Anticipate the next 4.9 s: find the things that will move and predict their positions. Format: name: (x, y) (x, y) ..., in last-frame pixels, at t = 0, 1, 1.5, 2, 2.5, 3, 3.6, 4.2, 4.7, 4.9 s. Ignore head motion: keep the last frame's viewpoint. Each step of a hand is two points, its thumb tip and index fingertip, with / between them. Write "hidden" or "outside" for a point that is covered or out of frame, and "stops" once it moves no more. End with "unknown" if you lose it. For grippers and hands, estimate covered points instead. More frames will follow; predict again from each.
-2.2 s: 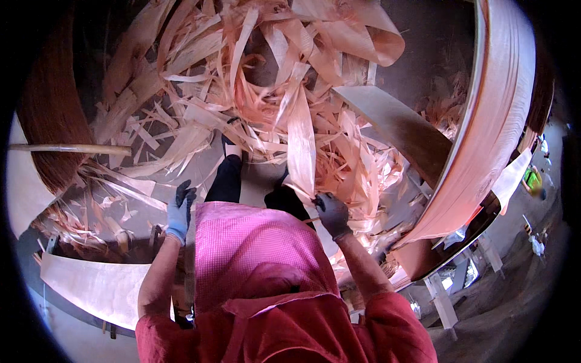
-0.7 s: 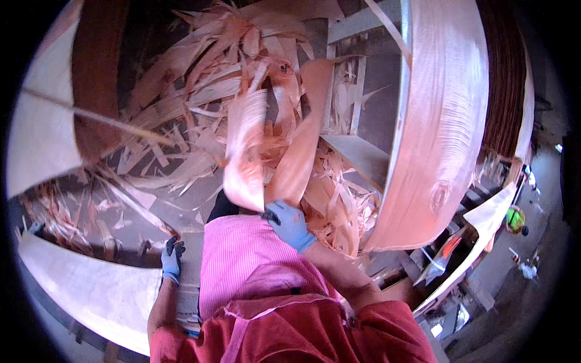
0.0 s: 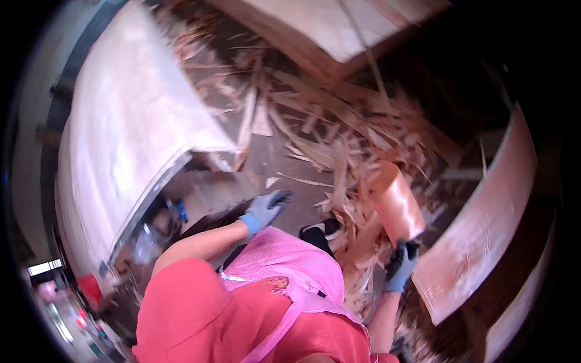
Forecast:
pinkish wood veneer strip: (396, 201) (184, 189) (135, 160) (173, 152) (149, 159) (148, 146) (132, 159) (156, 144) (164, 132) (163, 132)
black utility knife: hidden (184, 286) (218, 235) (241, 202) (211, 204) (204, 194) (196, 179) (189, 164) (200, 156) (199, 159)
left hand: (283, 205)/(287, 195) (247, 227)/(217, 195) (225, 226)/(229, 214) (146, 145)/(153, 144) (137, 155)/(146, 156) (142, 146)/(154, 144) (131, 147)/(134, 147) (140, 118)/(142, 116) (143, 110)/(144, 111) (143, 112)/(140, 106)
right hand: (397, 244)/(400, 242) (172, 274)/(174, 274) (73, 157)/(76, 132) (235, 190)/(235, 181) (200, 204)/(202, 204) (196, 200)/(196, 197) (144, 218)/(138, 205) (178, 169)/(184, 165) (189, 162)/(199, 157) (188, 163)/(197, 159)

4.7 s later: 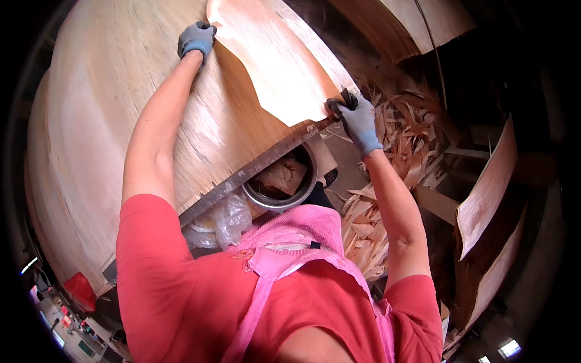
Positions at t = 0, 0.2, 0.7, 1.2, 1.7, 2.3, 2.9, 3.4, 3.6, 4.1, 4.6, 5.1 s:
pinkish wood veneer strip: (272, 59) (276, 58) (274, 66) (270, 75) (274, 79) (256, 48) stops
black utility knife: (349, 99) (350, 102) (348, 103) (346, 92) (350, 101) (264, 10) outside (262, 15) (280, 29) (376, 117) outside outside
left hand: (215, 27)/(210, 29) (218, 28)/(209, 21) (230, 29)/(229, 16) (224, 33)/(209, 6) (230, 32)/(217, 1) (227, 28)/(221, 12) (230, 30)/(224, 13) (230, 28)/(225, 11) (228, 28)/(224, 11) (232, 26)/(225, 7) (219, 26)/(216, 2) (217, 28)/(212, 3)
right hand: (331, 103)/(336, 99) (332, 104)/(337, 101) (333, 106)/(338, 101) (331, 97)/(336, 91) (335, 104)/(342, 99) (272, 17)/(273, 13) outside (281, 15)/(263, 9) (295, 33)/(281, 24) (383, 118)/(370, 99) (232, 7)/outside (224, 12)/outside

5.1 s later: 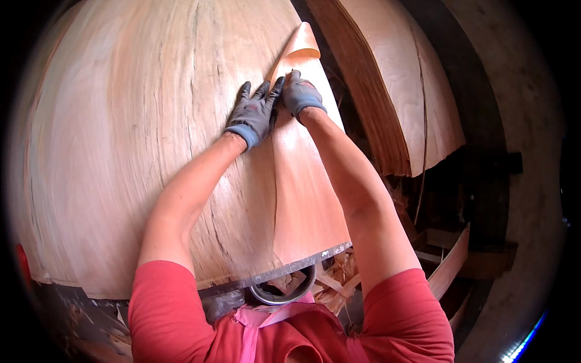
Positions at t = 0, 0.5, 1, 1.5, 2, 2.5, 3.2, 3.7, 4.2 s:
black utility knife: (292, 76) (278, 130) (282, 212) (328, 175) (302, 189) stops
white paper tape strip: hidden hidden hidden hidden hidden hidden (232, 346) (237, 344) (254, 348)
left hand: (272, 109)/(283, 78) (281, 109)/(286, 88) (289, 120)/(287, 90) (288, 121)/(285, 90) (285, 92)/(267, 69) (251, 150)/(250, 134) (205, 334)/(206, 324) (218, 345)/(221, 339) (245, 347)/(246, 337)
right hand: (283, 92)/(296, 79) (282, 143)/(286, 123) (288, 234)/(287, 205) (318, 195)/(335, 167) (313, 192)/(317, 177) (308, 185)/(312, 170) (292, 299)/(288, 287) (273, 326)/(259, 319) (288, 335)/(285, 332)

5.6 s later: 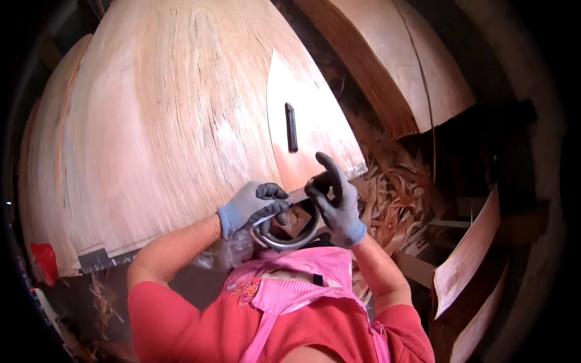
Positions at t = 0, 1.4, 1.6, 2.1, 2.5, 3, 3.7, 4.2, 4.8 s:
white paper tape strip: (292, 199) (272, 57) (273, 55) (259, 66) (258, 64) (237, 54) (305, 114) (310, 115) (270, 123)
left hand: (286, 205)/(287, 201) (271, 55)/(272, 60) (269, 58)/(268, 65) (255, 68)/(254, 72) (256, 68)/(255, 73) (234, 57)/(234, 62) (316, 104)/(317, 110) (306, 117)/(301, 123) (262, 126)/(264, 134)
right hand: (312, 189)/(322, 155) (279, 61)/(284, 45) (279, 63)/(280, 49) (279, 66)/(262, 64) (277, 66)/(258, 66) (277, 66)/(263, 63) (322, 120)/(334, 98) (321, 126)/(315, 111) (283, 134)/(282, 109)

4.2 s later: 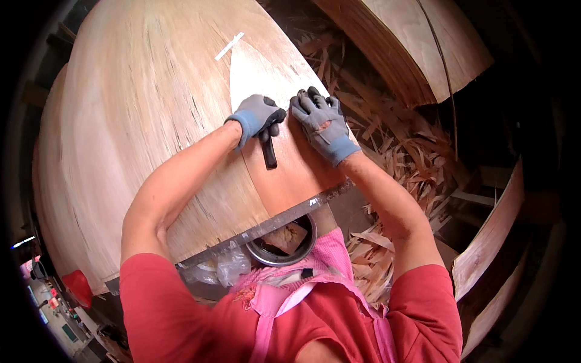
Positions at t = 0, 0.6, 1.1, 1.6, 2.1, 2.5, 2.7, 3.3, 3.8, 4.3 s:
black utility knife: (268, 148) (268, 148) (268, 148) (268, 148) (268, 148) (268, 148) (268, 148) (268, 148) (268, 148) (269, 134)
white paper tape strip: (287, 111) (237, 134) (232, 141) (213, 141) (337, 157) (341, 163) (338, 159) (330, 160) hidden hidden
left hand: (283, 114)/(279, 122) (232, 137)/(237, 145) (230, 143)/(233, 152) (204, 141)/(212, 145) (333, 158)/(332, 166) (335, 156)/(332, 164) (333, 154)/(332, 163) (153, 215)/(139, 200) (167, 216)/(146, 204) (159, 219)/(141, 206)
right hand: (305, 120)/(294, 103) (254, 147)/(245, 118) (256, 152)/(237, 131) (254, 157)/(238, 144) (337, 183)/(349, 163) (335, 181)/(352, 158) (335, 180)/(342, 155) (362, 148)/(368, 124) (303, 124)/(307, 88) (284, 124)/(279, 103)

